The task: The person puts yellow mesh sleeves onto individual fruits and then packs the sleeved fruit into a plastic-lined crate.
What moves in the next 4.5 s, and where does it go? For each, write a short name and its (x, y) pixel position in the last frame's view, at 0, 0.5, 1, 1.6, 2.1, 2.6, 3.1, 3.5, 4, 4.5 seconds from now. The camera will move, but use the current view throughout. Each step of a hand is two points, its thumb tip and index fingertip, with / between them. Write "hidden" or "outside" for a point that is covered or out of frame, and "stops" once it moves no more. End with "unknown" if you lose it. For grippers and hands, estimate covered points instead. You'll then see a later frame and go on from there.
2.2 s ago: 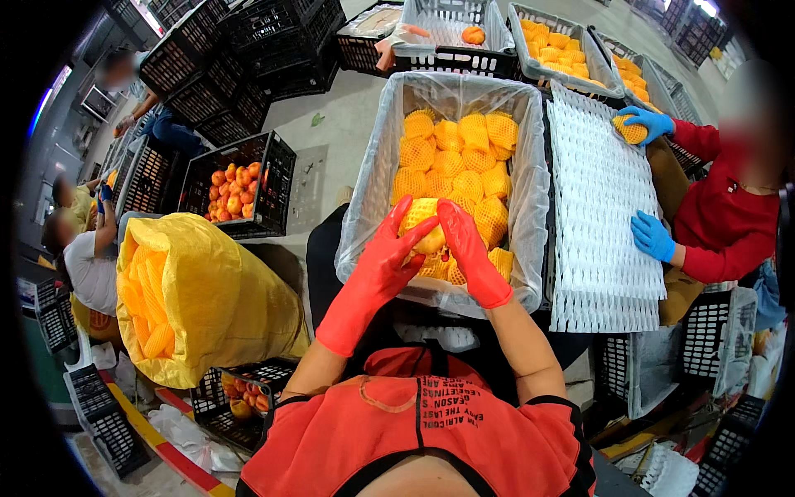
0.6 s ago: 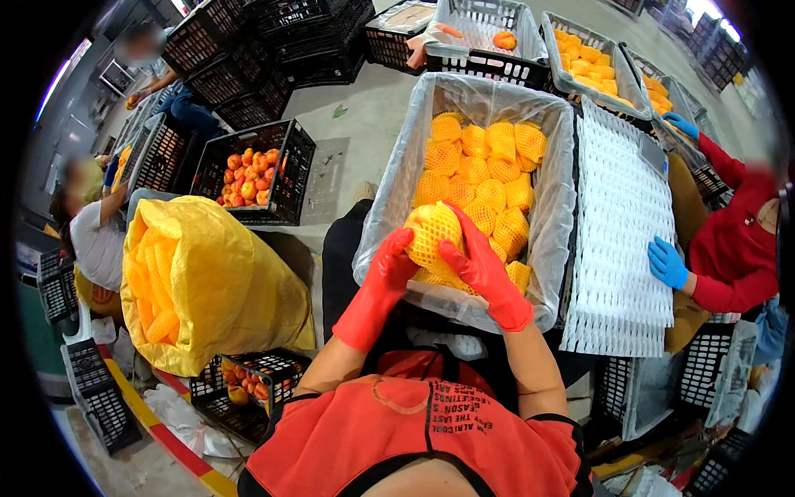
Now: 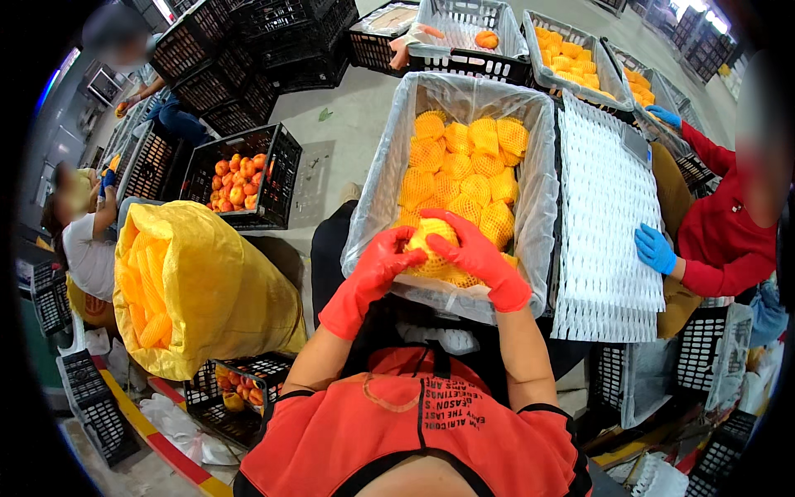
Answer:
fruit in yellow mesh sleeve: (431, 244) (444, 236) (444, 224) (447, 190) (601, 202) (634, 141) stops
fruit in yellow mesh sleeve: (483, 137) (483, 137) (483, 137) (483, 137) (483, 137) (490, 142) (461, 151) (445, 242) (438, 223) (446, 226)
left hand: (425, 256)/(429, 239) (447, 253)/(446, 229) (451, 219)/(453, 202) (468, 205)/(472, 182) (410, 256)/(415, 235) (415, 264)/(424, 242) (416, 254)/(422, 234) (427, 254)/(431, 208) (425, 235)/(417, 206) (432, 243)/(429, 226)
right hand: (433, 236)/(430, 211) (445, 217)/(455, 215) (451, 216)/(464, 192) (481, 206)/(481, 194) (614, 190)/(627, 182) (482, 132)/(483, 122) (470, 154)/(477, 126) (466, 224)/(452, 195) (449, 233)/(447, 212) (429, 260)/(474, 208)

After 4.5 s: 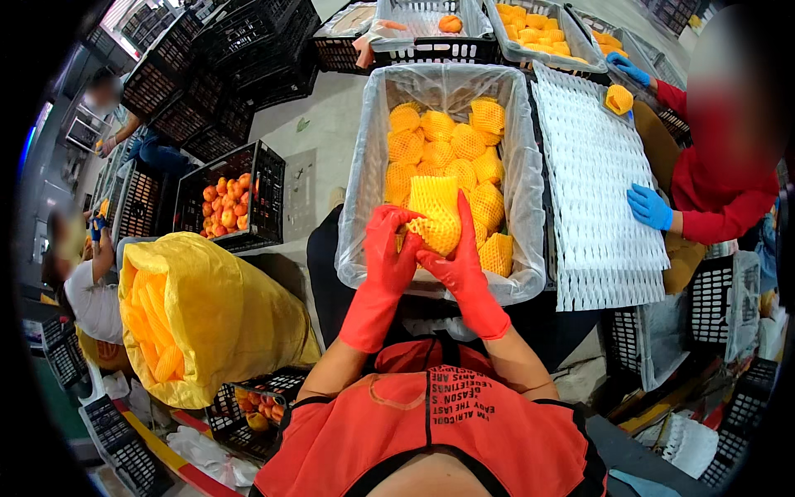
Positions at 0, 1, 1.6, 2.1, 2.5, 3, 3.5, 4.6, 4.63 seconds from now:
fruit in yellow mesh sleeve: (434, 215) (447, 237) (424, 221) (416, 220) (429, 230) (424, 216) (422, 182) (578, 83) (578, 83)
fruit in yellow mesh sleeve: (487, 116) (487, 116) (487, 116) (487, 116) (487, 116) (487, 116) (487, 116) (492, 136) (493, 137)
left hand: (422, 234)/(417, 217) (435, 264)/(456, 237) (421, 230)/(422, 210) (388, 215)/(420, 209) (437, 249)/(423, 231) (436, 253)/(427, 231) (439, 243)/(431, 215) (423, 258)/(428, 237) (425, 257)/(429, 236)
right hand: (421, 251)/(460, 192) (473, 237)/(462, 213) (454, 239)/(461, 205) (448, 234)/(451, 219) (456, 227)/(463, 239) (433, 237)/(443, 233) (443, 245)/(439, 186) (491, 130)/(479, 120) (491, 129)/(481, 123)

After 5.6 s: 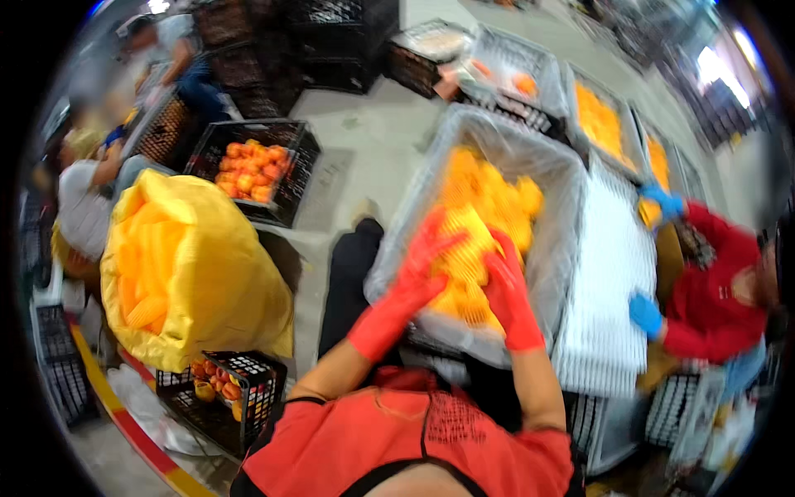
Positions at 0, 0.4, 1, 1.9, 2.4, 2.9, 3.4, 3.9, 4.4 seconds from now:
fruit in yellow mesh sleeve: (466, 244) (481, 265) (473, 290) (490, 297) (489, 292) (461, 273) (467, 283) (470, 268) (468, 260)
left hand: (464, 274)/(469, 233) (463, 279)/(485, 251) (456, 260)/(462, 253) (485, 314)/(489, 280) (481, 314)/(499, 280) (447, 258)/(470, 260) (471, 299)/(465, 266) (472, 293)/(471, 271) (461, 271)/(466, 248)
right hand: (489, 257)/(486, 233) (465, 293)/(514, 244) (500, 288)/(494, 270) (517, 293)/(513, 277) (518, 294)/(510, 276) (493, 290)/(494, 266) (507, 285)/(505, 272) (502, 295)/(514, 272) (502, 301)/(523, 276)

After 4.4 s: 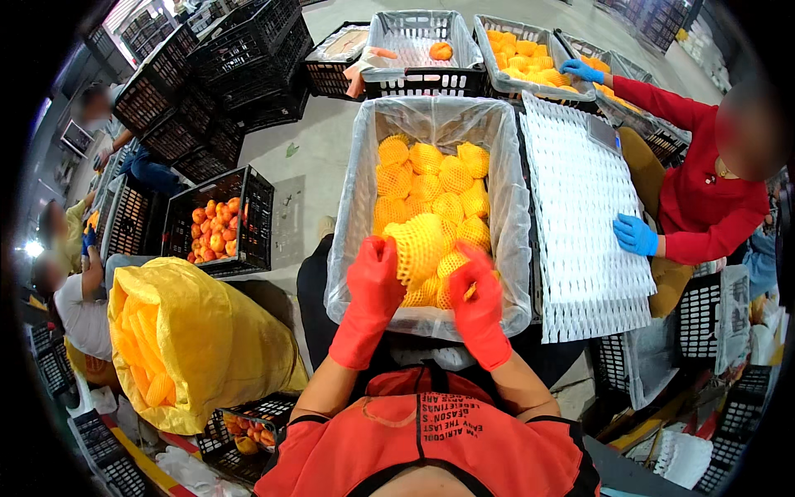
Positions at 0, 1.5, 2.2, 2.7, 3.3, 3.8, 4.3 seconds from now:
fruit in yellow mesh sleeve: (419, 246) (603, 130) stops
fruit in yellow mesh sleeve: (472, 159) (471, 170) (487, 165) (443, 224) (427, 265) (448, 268) (431, 289)
left hand: (402, 262)/(394, 238) (399, 290)/(401, 268) (403, 283)/(405, 265) (414, 277)/(406, 246) (419, 294)/(405, 258) (419, 296)/(430, 268) (393, 265)/(401, 252)
right hand: (444, 278)/(455, 246) (480, 166)/(475, 147) (481, 154)/(482, 149) (440, 223)/(436, 205) (415, 310)/(451, 235) (466, 287)/(478, 238) (445, 294)/(441, 261)

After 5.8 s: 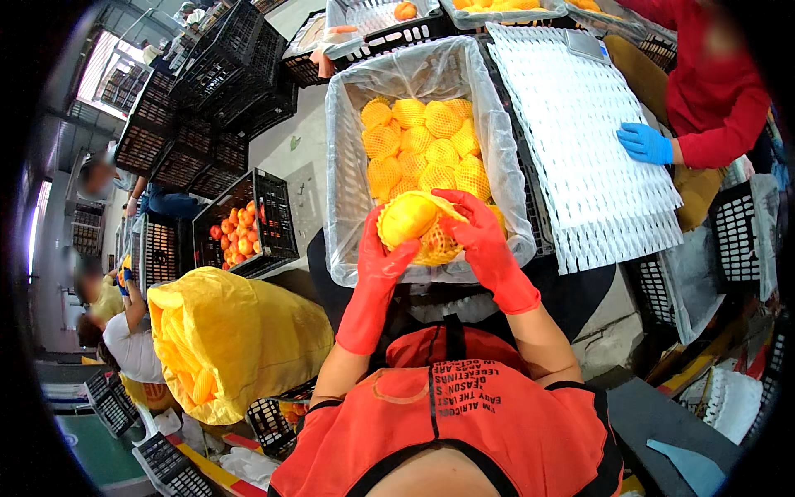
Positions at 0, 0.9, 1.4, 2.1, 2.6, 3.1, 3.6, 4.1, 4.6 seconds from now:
fruit in yellow mesh sleeve: (416, 224) (388, 226) (395, 220) (392, 196) (420, 186) (585, 127) (568, 34) stops
fruit in yellow mesh sleeve: (384, 174) (384, 174) (384, 174) (384, 174) (384, 174) (384, 174) (397, 181) (410, 178) (407, 176)
left hand: (419, 240)/(396, 202) (397, 234)/(403, 212) (424, 247)/(395, 209) (402, 228)/(403, 206) (426, 228)/(439, 201) (394, 240)/(393, 223) (403, 241)/(401, 222) (412, 239)/(413, 220) (404, 228)/(396, 208)
right hand: (445, 222)/(440, 193) (425, 250)/(429, 224) (428, 246)/(413, 221) (437, 197)/(435, 182) (455, 190)/(450, 174) (594, 109)/(599, 86) (399, 170)/(381, 163) (422, 174)/(398, 163) (418, 179)/(417, 153)

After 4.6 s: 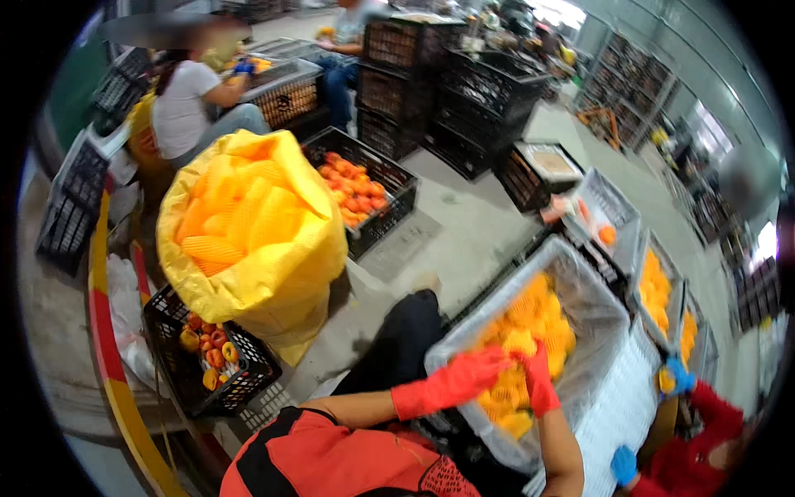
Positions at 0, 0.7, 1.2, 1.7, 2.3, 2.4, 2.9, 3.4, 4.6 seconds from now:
fruit in yellow mesh sleeve: (519, 347) (534, 381) (513, 399) (530, 398) (520, 375) (517, 371) (506, 366) (506, 378) (613, 424)
left hand: (496, 380)/(509, 366) (513, 381)/(524, 373) (509, 360)/(511, 360) (504, 410)/(525, 392) (514, 380)/(513, 356) (507, 363)/(511, 355) (474, 332)/(501, 347) (492, 390)/(488, 355) (485, 362)/(489, 357)
right hand: (513, 350)/(527, 333) (512, 388)/(557, 372) (528, 397)/(527, 382) (534, 403)/(543, 386) (516, 395)/(545, 369) (511, 394)/(541, 367) (525, 392)/(539, 377) (504, 389)/(511, 380) (557, 323)/(560, 319)

